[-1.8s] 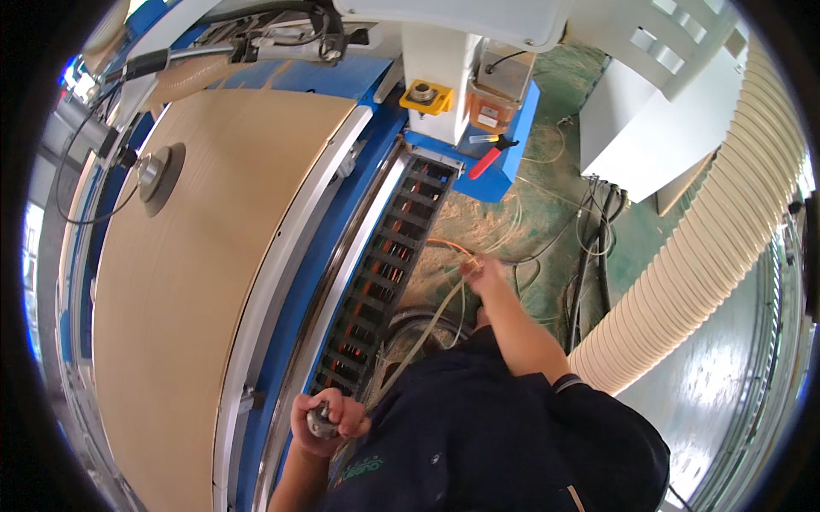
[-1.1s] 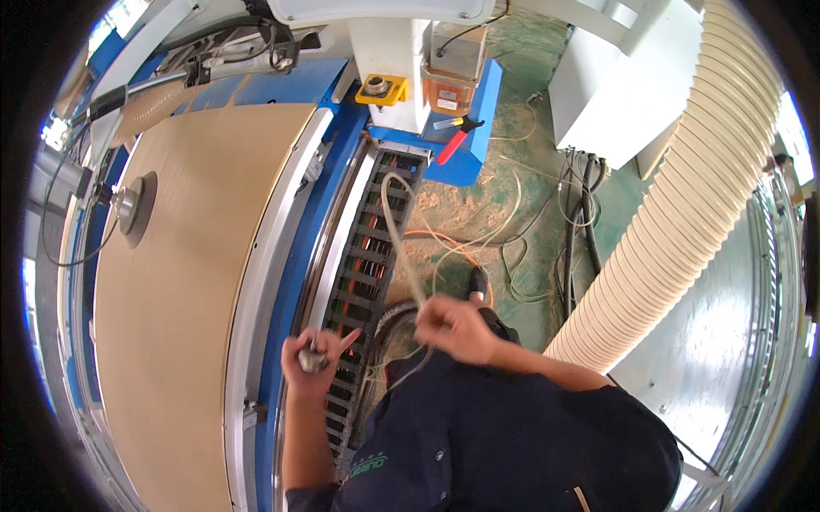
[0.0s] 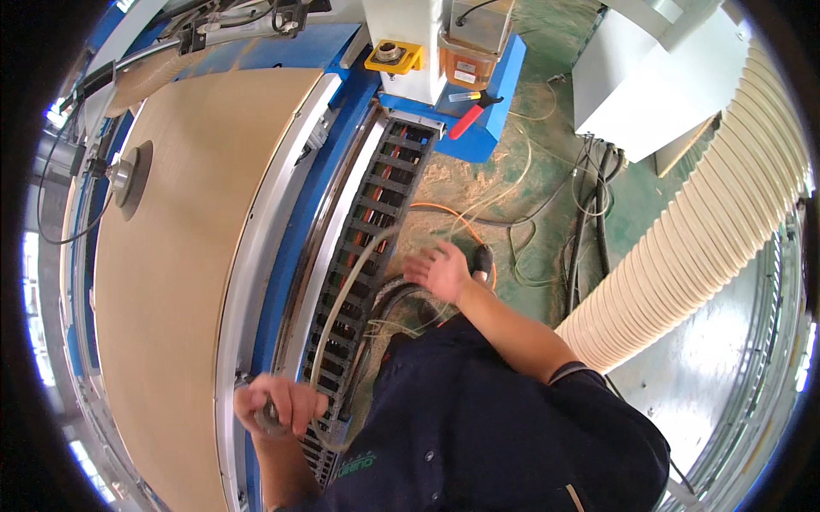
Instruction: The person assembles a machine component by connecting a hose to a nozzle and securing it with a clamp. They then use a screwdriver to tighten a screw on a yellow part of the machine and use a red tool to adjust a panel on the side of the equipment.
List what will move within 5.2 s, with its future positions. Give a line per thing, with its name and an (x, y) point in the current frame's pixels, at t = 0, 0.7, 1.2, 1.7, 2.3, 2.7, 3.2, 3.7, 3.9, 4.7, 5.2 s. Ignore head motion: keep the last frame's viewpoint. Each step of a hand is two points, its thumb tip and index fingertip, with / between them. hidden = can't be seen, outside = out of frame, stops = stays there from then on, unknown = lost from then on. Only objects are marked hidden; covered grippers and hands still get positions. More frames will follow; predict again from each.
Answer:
metal collet nut: (268, 416) hidden hidden (324, 327) (380, 261) (173, 443) (189, 478) (200, 497) (204, 504) (350, 317) (445, 267)
translucent air hose: (343, 288) (411, 343) (459, 321) (492, 234) (450, 357) (344, 227) (389, 309) (452, 331) (457, 346) (591, 286) (511, 379)
air blow gun: (556, 78) (556, 78) (556, 78) (556, 78) (538, 138) (526, 139) (527, 139) (527, 139) (527, 139) (542, 246) (516, 264)
short metal router bit: hidden hidden hidden hidden (396, 240) hidden hidden hidden hidden (363, 297) (457, 247)
left hand: (250, 392)/(281, 422) outside outside (313, 301)/(325, 317) (381, 215)/(394, 255) (136, 410)/(180, 444) unknown
right hand: (438, 240)/(418, 245) (434, 291)/(448, 296) (517, 197)/(513, 201) (478, 284)/(470, 289) (514, 255)/(507, 263) (468, 203)/(471, 204) (491, 203)/(478, 205) (540, 214)/(531, 211) (555, 216)/(550, 211) (673, 193)/(675, 178) (518, 278)/(506, 266)

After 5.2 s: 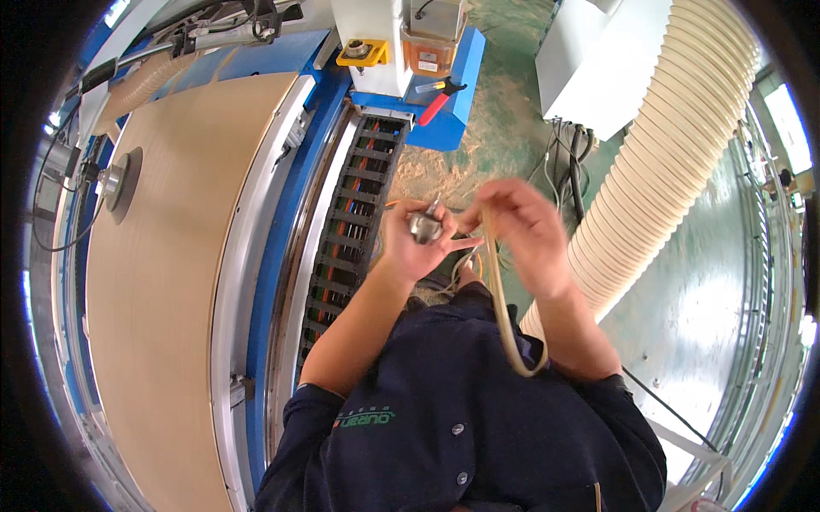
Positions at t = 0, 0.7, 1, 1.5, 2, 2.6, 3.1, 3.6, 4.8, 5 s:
metal collet nut: (424, 228) (444, 206) (539, 258) (357, 203) (208, 308) (239, 443) (259, 400) (278, 422) (313, 380) (317, 360)
translucent air hose: (502, 314) (502, 309) (573, 334) (447, 316) (398, 201) (393, 323) (347, 275) (384, 327) (415, 304) (421, 280)
air blow gun: (495, 230) (461, 258) (474, 239) (485, 221) (566, 166) (546, 221) (452, 267) (563, 178) (453, 121) (449, 88)
short metal router bit: (433, 207) (455, 183) hidden hidden hidden hidden hidden hidden hidden hidden
left hand: (416, 205)/(429, 218) (440, 180)/(455, 193) (547, 216)/(567, 239) (343, 178)/(362, 187) (191, 287)/(219, 310) (226, 432)/(252, 440) (245, 388)/(260, 394) (266, 410)/(277, 417) (305, 365)/(314, 371) (309, 342)/(318, 350)
right hand: (491, 211)/(477, 201) (537, 265)/(515, 264) (484, 242)/(484, 244) (541, 166)/(536, 163) (569, 162)/(563, 164) (528, 238)/(530, 242) (463, 274)/(472, 271) (546, 183)/(543, 178) (441, 128)/(457, 142) (437, 90)/(460, 105)

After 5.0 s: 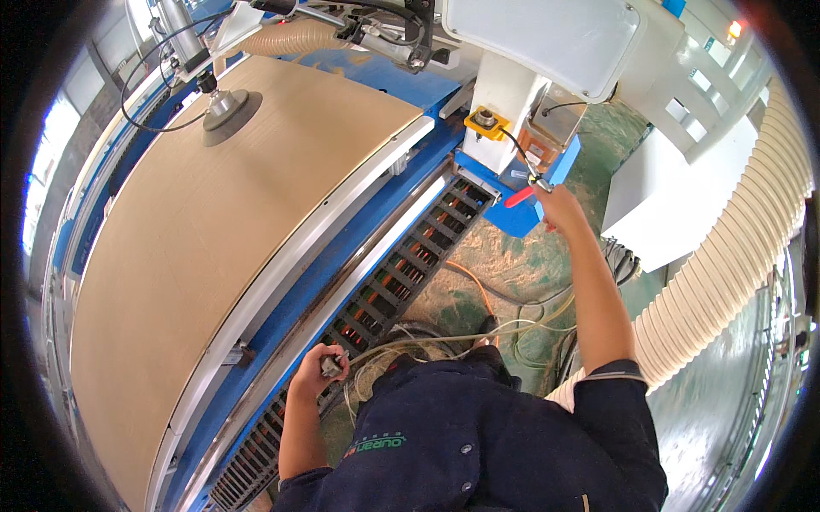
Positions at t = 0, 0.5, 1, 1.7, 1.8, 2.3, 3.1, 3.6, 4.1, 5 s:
metal collet nut: (332, 366) (330, 321) (319, 254) (293, 216) (292, 214) (291, 213) (306, 190) (305, 190) (306, 191) (329, 181)
translucent air hose: (461, 338) (511, 358) (369, 363) (449, 329) (447, 327) (445, 318) (455, 332) (453, 326) (452, 324) (459, 321)
air blow gun: (538, 183) (531, 219) (413, 307) (355, 268) (352, 263) (349, 256) (355, 236) (350, 231) (349, 230) (383, 237)
left hand: (332, 348)/(337, 358) (319, 308)/(330, 312) (303, 253)/(318, 243) (276, 215)/(290, 208) (276, 213)/(290, 205) (275, 213)/(288, 205) (286, 190)/(300, 183) (285, 192)/(301, 185) (281, 194)/(301, 186) (309, 178)/(321, 173)
right hand: (536, 185)/(547, 204) (523, 229)/(530, 230) (414, 322)/(429, 315) (353, 282)/(375, 277) (350, 277)/(372, 273) (348, 272)/(368, 267) (352, 250)/(373, 260) (348, 242)/(369, 253) (343, 237)/(365, 249) (375, 248)/(392, 259)

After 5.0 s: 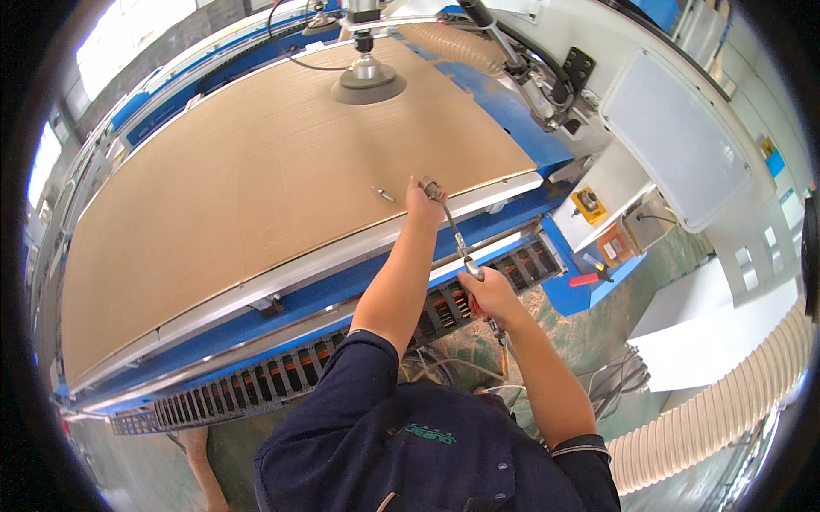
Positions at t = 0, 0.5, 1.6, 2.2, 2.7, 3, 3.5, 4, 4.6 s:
metal collet nut: (430, 189) (462, 179) (456, 169) (481, 184) (476, 183) (473, 187) (468, 193) (468, 190) (466, 198)
translucent air hose: (504, 367) (509, 386) (539, 403) (523, 402) (521, 399) (523, 400) (527, 401) (528, 400) (534, 399)
air blow gun: (471, 266) (501, 282) (555, 340) (528, 285) (523, 283) (522, 291) (525, 297) (525, 303) (539, 339)
left hand: (414, 178)/(427, 179) (455, 161)/(462, 161) (441, 156)/(458, 162) (478, 167)/(482, 168) (473, 165)/(475, 166) (470, 171)/(474, 171) (464, 174)/(462, 177) (467, 171)/(467, 174) (467, 183)/(471, 187)
right hand: (461, 272)/(470, 288) (487, 282)/(486, 301) (544, 351)/(556, 357) (519, 296)/(533, 306) (511, 295)/(526, 307) (509, 300)/(523, 315) (511, 309)/(522, 321) (513, 314)/(525, 325) (524, 349)/(533, 360)

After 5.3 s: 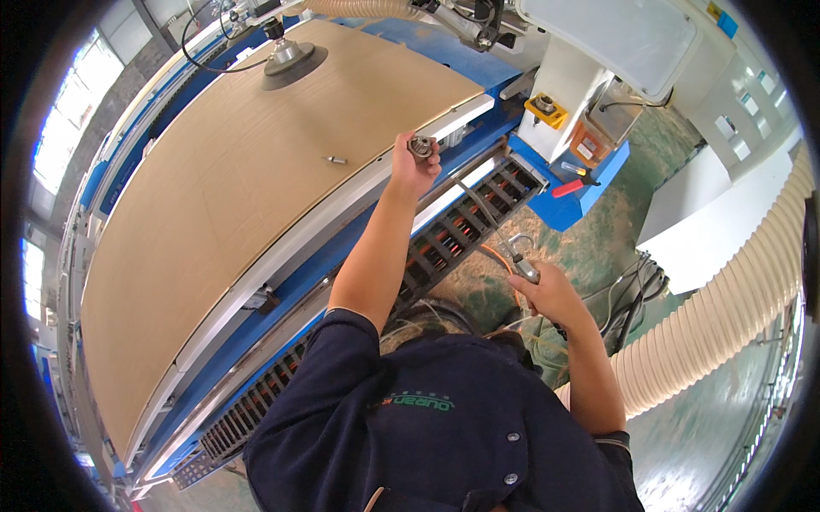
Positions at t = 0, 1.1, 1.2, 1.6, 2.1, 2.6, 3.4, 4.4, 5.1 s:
metal collet nut: (420, 147) (451, 169) (463, 169) (504, 154) (516, 102) (537, 93) hidden (539, 103) (540, 99)
translucent air hose: (538, 326) (584, 330) (584, 330) (592, 326) (602, 320) (598, 318) (595, 319) (586, 320) (567, 327)
air blow gun: (524, 266) (502, 269) (503, 277) (539, 282) (552, 226) (546, 246) (543, 252) (524, 272) (554, 332)
left hand: (414, 132)/(432, 140) (446, 149)/(454, 155) (457, 149)/(466, 157) (498, 138)/(504, 143) (511, 89)/(512, 89) (544, 102)/(537, 85) (537, 113)/(527, 95) (541, 100)/(544, 96) (541, 104)/(546, 97)
right hand: (513, 279)/(526, 288) (499, 276)/(512, 278) (501, 280)/(514, 285) (546, 274)/(553, 287) (569, 211)/(576, 229) (566, 229)/(566, 241) (566, 238)/(567, 248) (546, 267)/(547, 273) (559, 332)/(567, 339)

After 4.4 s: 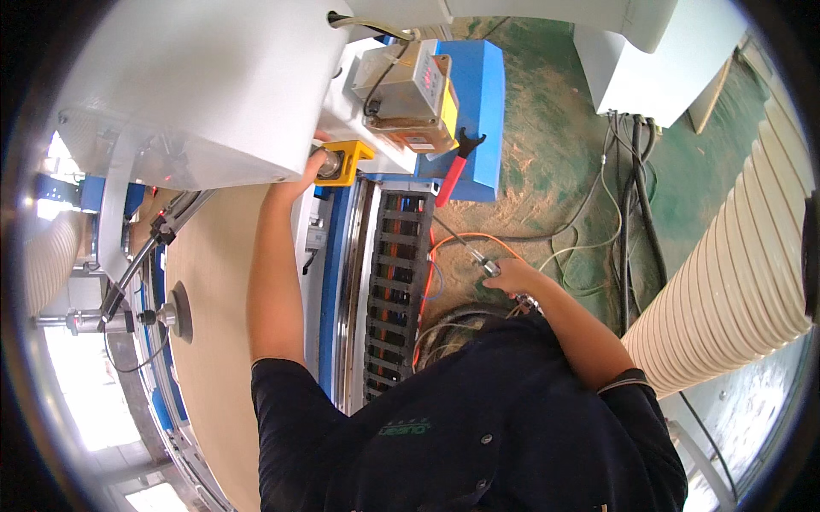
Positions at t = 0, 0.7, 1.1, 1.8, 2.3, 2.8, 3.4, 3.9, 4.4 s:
air blow gun: (488, 265) (564, 280) (566, 288) (533, 281) (511, 250) stops
small bit with yellow and clear case: hidden hidden hidden hidden hidden hidden (463, 255) (428, 293) (418, 299)
left hand: (325, 155)/(326, 143) (329, 159)/(328, 142) (327, 161)/(319, 147) (363, 159)/(369, 150) (452, 186)/(442, 168) (444, 164)/(436, 155) (460, 266)/(457, 263) (431, 307)/(429, 299) (418, 314)/(414, 311)
right hand: (484, 284)/(495, 278) (559, 299)/(575, 293) (561, 297)/(575, 291) (530, 299)/(544, 290) (538, 304)/(545, 304) (556, 308)/(562, 307) (463, 244)/(462, 243) (425, 295)/(433, 298) (417, 298)/(421, 299)

